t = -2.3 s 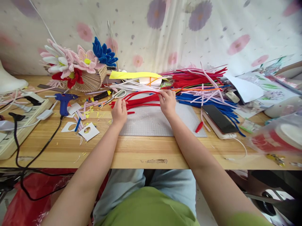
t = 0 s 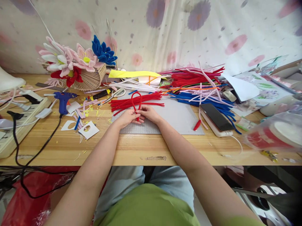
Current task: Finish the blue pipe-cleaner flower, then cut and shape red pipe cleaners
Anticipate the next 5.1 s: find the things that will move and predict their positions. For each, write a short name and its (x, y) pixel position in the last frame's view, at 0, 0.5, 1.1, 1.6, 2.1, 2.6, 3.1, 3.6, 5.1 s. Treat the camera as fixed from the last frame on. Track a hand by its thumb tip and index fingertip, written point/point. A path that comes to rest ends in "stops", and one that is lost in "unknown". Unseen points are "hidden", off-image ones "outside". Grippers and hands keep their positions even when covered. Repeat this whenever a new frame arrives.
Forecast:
white-handled scissors: (114, 95) (114, 95) (114, 95) (114, 95) (114, 95) (114, 95) (114, 95) (114, 91) (134, 109)
red pipe cleaner: (136, 94) (137, 94) (141, 93) (144, 109) (147, 110) (145, 113) (125, 108) (110, 104) (129, 119)
left hand: (142, 116)/(143, 114) (145, 117)/(142, 110) (145, 118)/(143, 117) (143, 118)/(141, 115) (144, 121)/(142, 118) (143, 125)/(143, 122) (127, 101)/(127, 102) (107, 97)/(106, 99) (136, 107)/(134, 106)
right hand: (135, 111)/(140, 113) (135, 112)/(137, 113) (138, 109)/(139, 110) (147, 101)/(146, 103) (154, 94)/(152, 101) (152, 92)/(148, 101) (132, 91)/(131, 94) (120, 92)/(118, 93) (138, 118)/(140, 114)

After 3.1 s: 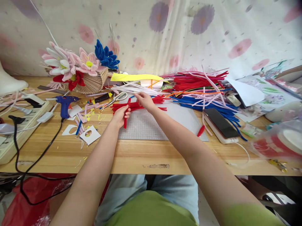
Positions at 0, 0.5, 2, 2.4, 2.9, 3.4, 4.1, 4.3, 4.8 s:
white-handled scissors: (117, 97) (116, 95) (137, 114) (138, 115) (157, 107) (151, 114) (151, 113) (150, 113) (152, 109)
red pipe cleaner: (127, 113) (112, 109) (131, 125) (132, 124) (132, 123) (131, 119) (133, 112) (134, 112) (144, 110)
left hand: (130, 106)/(129, 107) (109, 102)/(108, 104) (138, 112)/(136, 110) (139, 113)/(139, 112) (138, 113)/(136, 110) (135, 113)/(133, 110) (134, 112)/(133, 111) (135, 112)/(135, 111) (143, 113)/(143, 111)
right hand: (134, 95)/(134, 98) (122, 96)/(120, 97) (141, 123)/(142, 120) (142, 121)/(145, 117) (154, 110)/(153, 112) (157, 103)/(147, 121) (157, 104)/(147, 122) (157, 104)/(145, 122) (160, 101)/(148, 116)

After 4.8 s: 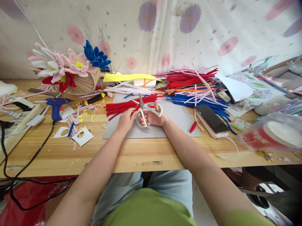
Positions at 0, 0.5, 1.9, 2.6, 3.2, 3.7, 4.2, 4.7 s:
white-handled scissors: (143, 107) (144, 108) (143, 110) (155, 104) (166, 97) stops
red pipe cleaner: (136, 109) (137, 109) (135, 111) (131, 111) (135, 121) stops
left hand: (136, 112)/(136, 110) (136, 113)/(137, 112) (131, 114)/(132, 113) (131, 113)/(132, 112) (124, 112)/(125, 105) (113, 107)/(115, 105) (124, 109)/(125, 110) (120, 113)/(123, 110)
right hand: (152, 100)/(140, 115) (145, 107)/(143, 115) (150, 103)/(145, 118) (162, 97)/(152, 110) (165, 96)/(164, 100) (162, 97)/(163, 100) stops

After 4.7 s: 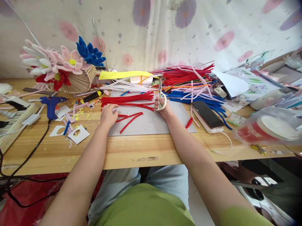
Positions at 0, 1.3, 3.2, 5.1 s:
white-handled scissors: (160, 95) (146, 83) (139, 87) (135, 106)
red pipe cleaner: (134, 105) (136, 91) (125, 103) (118, 110)
left hand: (116, 111)/(119, 108) (126, 99)/(129, 104) (128, 107)/(128, 111) (118, 111)/(120, 116)
right hand: (156, 95)/(157, 99) (135, 91)/(142, 89) (128, 91)/(133, 91) (138, 94)/(134, 113)

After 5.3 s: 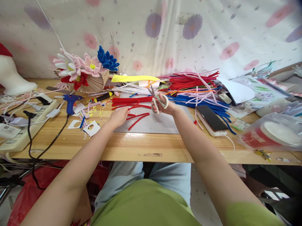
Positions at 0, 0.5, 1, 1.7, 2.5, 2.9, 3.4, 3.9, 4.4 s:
white-handled scissors: (156, 99) (161, 99) (149, 97) (158, 86) (141, 92) (139, 93) (145, 92) (151, 92) (147, 94)
red pipe cleaner: (133, 107) (136, 117) stops
red pipe cleaner: hidden hidden (140, 98) (139, 93) (137, 90) (135, 91) (137, 92) (138, 99) (134, 105)
left hand: (129, 111)/(129, 114) (134, 105)/(134, 104) (133, 103)/(135, 103) (128, 96)/(128, 97) (137, 101)/(139, 103) (139, 104)/(140, 103) (138, 102)/(140, 105) (138, 107)/(139, 109) (127, 107)/(129, 111)
right hand: (158, 92)/(153, 104) (155, 104)/(160, 102) (149, 105)/(151, 101) (153, 95)/(157, 91) (135, 102)/(140, 100) (133, 104)/(139, 100) (137, 96)/(141, 96) (142, 92)/(144, 91) (144, 91)/(144, 98)

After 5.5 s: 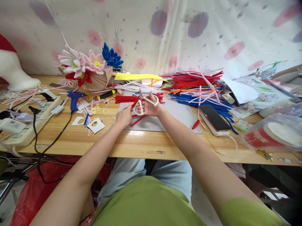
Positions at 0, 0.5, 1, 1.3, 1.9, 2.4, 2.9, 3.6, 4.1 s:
white-handled scissors: (143, 100) (146, 101) (168, 96) (170, 97) (154, 86) (145, 86) (139, 86) (145, 87) (143, 82)
red pipe cleaner: (135, 103) (136, 104) (144, 110) (141, 111) stops
red pipe cleaner: hidden hidden hidden hidden (141, 92) (137, 88) (133, 90) (135, 98) (135, 97)
left hand: (131, 110)/(131, 109) (132, 108)/(132, 109) (139, 106)/(137, 108) (131, 107)/(130, 107) (129, 96)/(128, 94) (135, 98)/(137, 101) (134, 100)/(134, 102) (137, 102)/(137, 108) (137, 105)/(140, 107)
right hand: (149, 90)/(139, 103) (150, 90)/(143, 105) (174, 91)/(165, 101) (165, 100)/(167, 102) (149, 95)/(154, 92) (137, 93)/(141, 93) (132, 94)/(136, 92) (136, 90)/(140, 90) (133, 90)/(140, 88)

